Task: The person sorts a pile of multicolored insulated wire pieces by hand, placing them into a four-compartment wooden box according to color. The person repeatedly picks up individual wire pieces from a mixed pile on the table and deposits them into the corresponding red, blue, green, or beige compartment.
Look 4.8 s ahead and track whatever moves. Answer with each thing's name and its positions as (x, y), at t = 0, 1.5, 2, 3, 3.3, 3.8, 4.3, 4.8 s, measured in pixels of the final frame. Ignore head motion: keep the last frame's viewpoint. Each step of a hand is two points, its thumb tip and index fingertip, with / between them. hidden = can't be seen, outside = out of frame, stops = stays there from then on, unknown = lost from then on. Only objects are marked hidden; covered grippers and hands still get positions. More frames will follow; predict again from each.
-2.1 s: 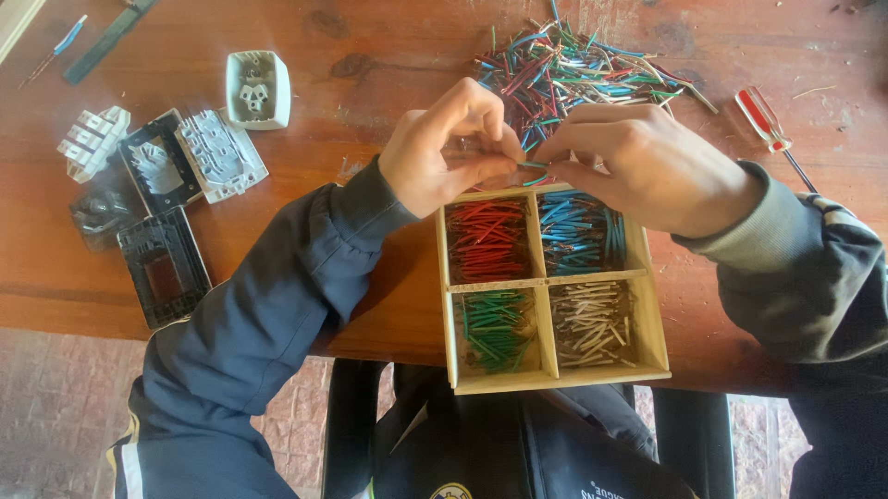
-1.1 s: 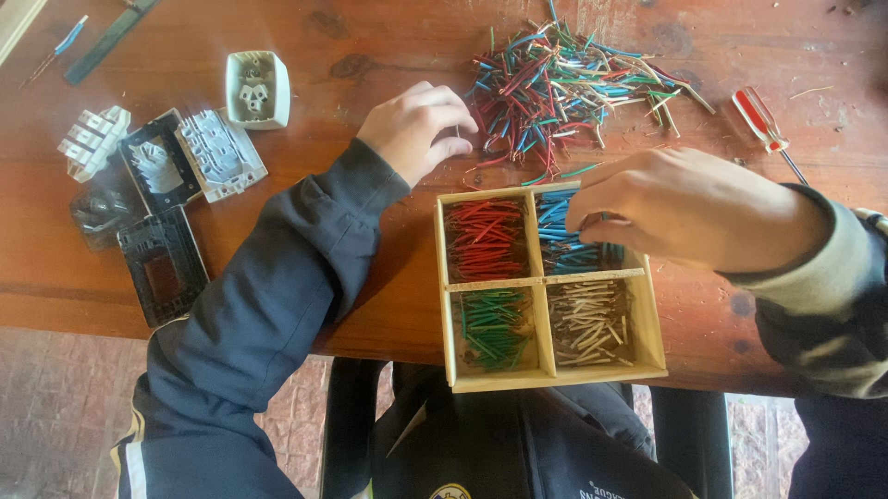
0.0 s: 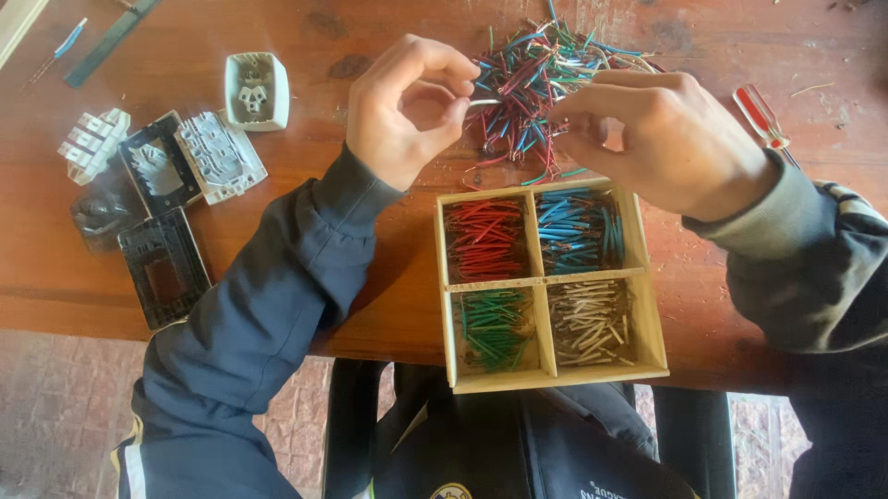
red wire piece: hidden hidden hidden (505, 129) (490, 162) (482, 213) hidden hidden
left hand: (455, 99)/(474, 79) (470, 139)/(477, 123) (462, 125)/(472, 111) (481, 115)/(451, 113) (447, 79)/(446, 77) (485, 148)/(494, 121) (467, 132)/(467, 131) (474, 120)/(472, 118)
right hand: (560, 136)/(555, 130) (609, 204)/(616, 191) (586, 161)/(598, 152) (533, 156)/(527, 152) (522, 161)/(513, 158) (512, 217)/(504, 208) (568, 139)/(567, 144) (553, 137)/(547, 126)

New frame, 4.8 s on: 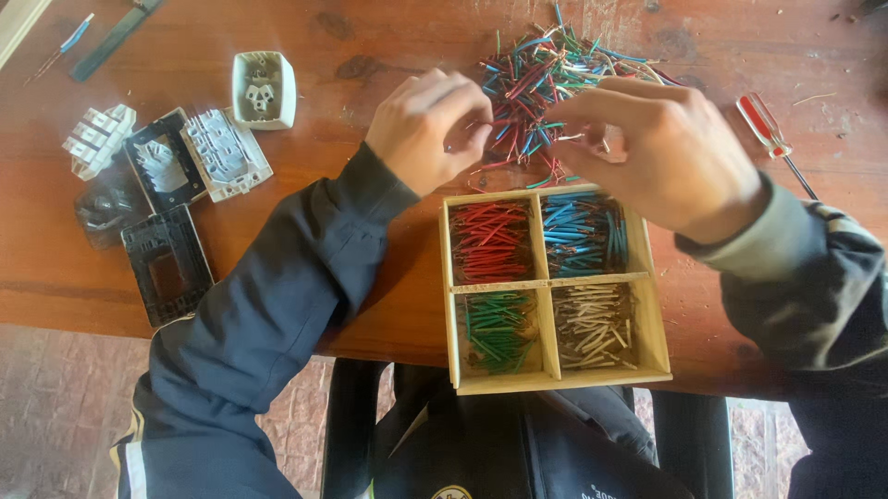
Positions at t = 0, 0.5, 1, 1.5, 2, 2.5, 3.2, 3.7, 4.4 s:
red wire piece: (497, 123) (524, 147) (522, 144) (488, 245) hidden hidden hidden hidden hidden
left hand: (480, 124)/(479, 122) (510, 138)/(508, 138) (512, 145)/(513, 120) (494, 148)/(494, 129) (464, 132)/(486, 112) (507, 161)/(505, 99) (512, 158)/(525, 143) (515, 148)/(526, 132) (518, 178)/(524, 165)
right hand: (560, 142)/(554, 131) (537, 151)/(538, 143) (550, 150)/(542, 155) (509, 249)/(513, 248) (577, 137)/(590, 153) (534, 154)/(527, 145) (538, 161)/(541, 151) (544, 140)/(536, 140) (541, 183)/(537, 174)

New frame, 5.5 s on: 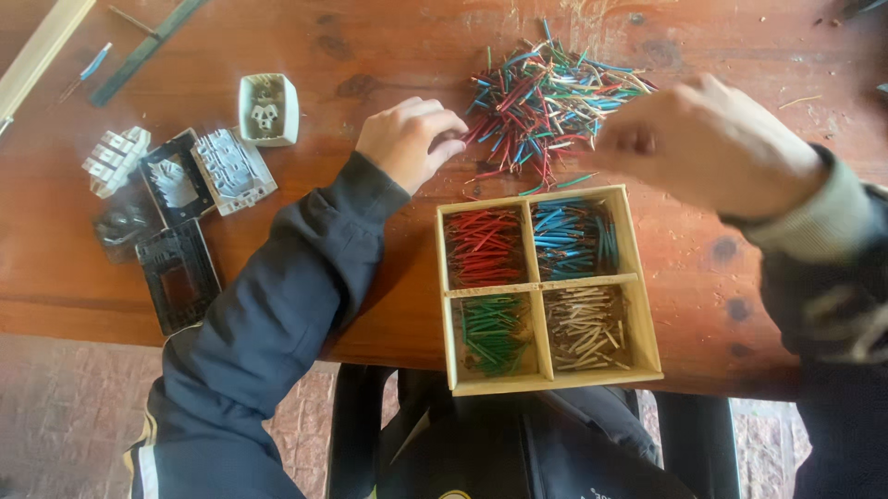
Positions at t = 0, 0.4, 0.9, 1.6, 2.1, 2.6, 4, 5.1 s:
red wire piece: hidden hidden (518, 115) (500, 235) hidden hidden hidden hidden
red wire piece: hidden hidden hidden hidden hidden (485, 139) (496, 259) hidden
left hand: (462, 144)/(459, 135) (464, 135)/(449, 137) (468, 137)/(464, 143) (485, 154)/(482, 132) (470, 150)/(474, 141) (460, 144)/(463, 116) (485, 156)/(484, 124) (481, 146)/(468, 133)
right hand: (585, 167)/(629, 174) (569, 127)/(585, 135) (543, 138)/(536, 121) (526, 229)/(529, 230) (518, 237)/(524, 234) (547, 159)/(546, 163) (515, 254)/(524, 253) (597, 132)/(604, 143)

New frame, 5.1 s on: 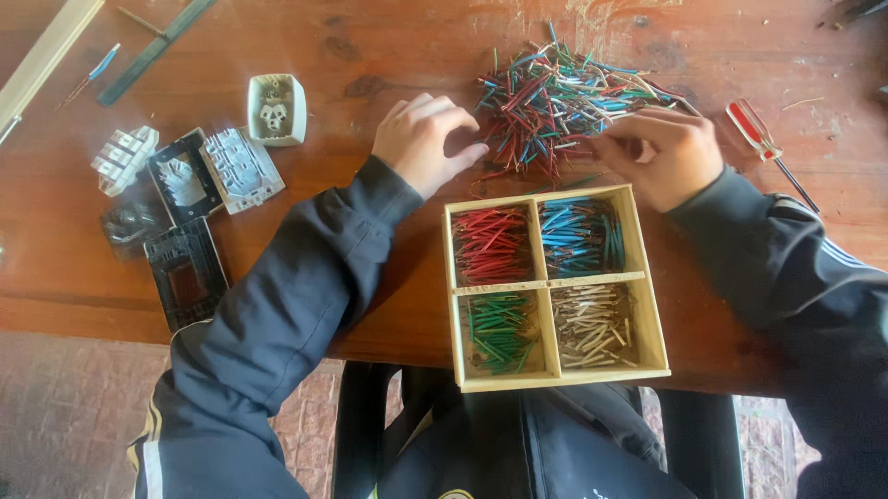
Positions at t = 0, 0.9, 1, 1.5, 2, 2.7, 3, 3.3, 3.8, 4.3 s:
red wire piece: hidden (511, 146) (499, 171) (488, 248) hidden hidden hidden hidden hidden hidden
blue wire piece: hidden hidden hidden (484, 139) (484, 139) (539, 189) (562, 210) hidden hidden hidden
left hand: (484, 146)/(471, 133) (472, 147)/(466, 149) (466, 171)/(454, 172) (471, 250)/(455, 248) (468, 170)/(454, 184) (495, 159)/(485, 159) (547, 206)/(534, 211) (530, 152)/(513, 154) (471, 131)/(460, 136) (450, 121)/(444, 125)
right hand: (599, 132)/(606, 143) (588, 139)/(594, 145) (591, 138)/(595, 141) (589, 143)/(590, 144) (589, 142)/(590, 145) (587, 144)/(590, 143) (582, 146)/(587, 142) (586, 145)/(586, 148) stops

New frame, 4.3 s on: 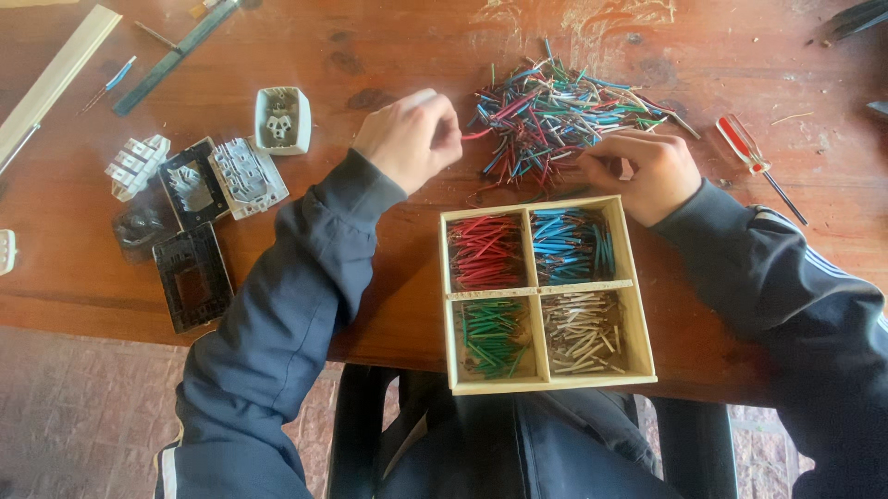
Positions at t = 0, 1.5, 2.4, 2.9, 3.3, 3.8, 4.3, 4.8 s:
red wire piece: (475, 134) (550, 177) (501, 250) hidden hidden hidden hidden hidden
dark red wire piece: hidden hidden (456, 143) (456, 143) (468, 161) (483, 183) hidden hidden
left hand: (451, 132)/(445, 136) (530, 170)/(522, 169) (489, 245)/(486, 248) (477, 238)/(477, 242) (471, 147)/(472, 142) (466, 181)/(460, 179) (491, 241)/(482, 245) (489, 139)/(467, 146)
right hand: (588, 154)/(586, 165) (577, 174)/(575, 169) (568, 173)/(567, 170) (583, 157)/(584, 161) (589, 152)/(591, 163) (597, 145)/(594, 160) (594, 142)/(590, 156) (586, 151)/(583, 142)

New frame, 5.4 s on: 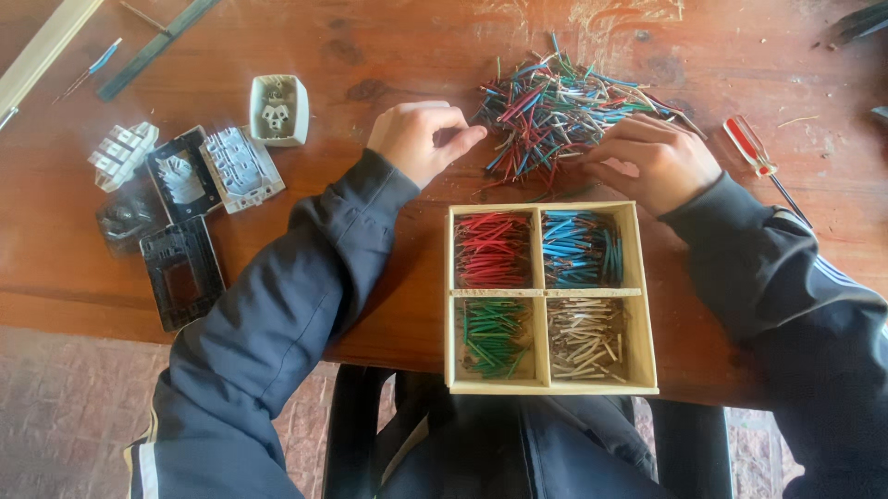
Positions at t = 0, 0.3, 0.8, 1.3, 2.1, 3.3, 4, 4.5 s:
red wire piece: hidden hidden (571, 155) (479, 237) hidden hidden hidden hidden
red wire piece: hidden hidden hidden hidden (568, 154) (470, 255) hidden hidden
left hand: (483, 126)/(460, 141) (481, 125)/(456, 136) (481, 132)/(458, 144) (479, 133)/(456, 144) (479, 146)/(468, 152) (470, 145)/(462, 152) (475, 156)/(473, 152) (474, 155)/(468, 156)
right hand: (587, 160)/(592, 158) (601, 151)/(606, 153) (598, 141)/(586, 149) (498, 236)/(497, 235) (573, 156)/(563, 161) (487, 257)/(479, 244) (560, 161)/(553, 152) (565, 154)/(558, 154)

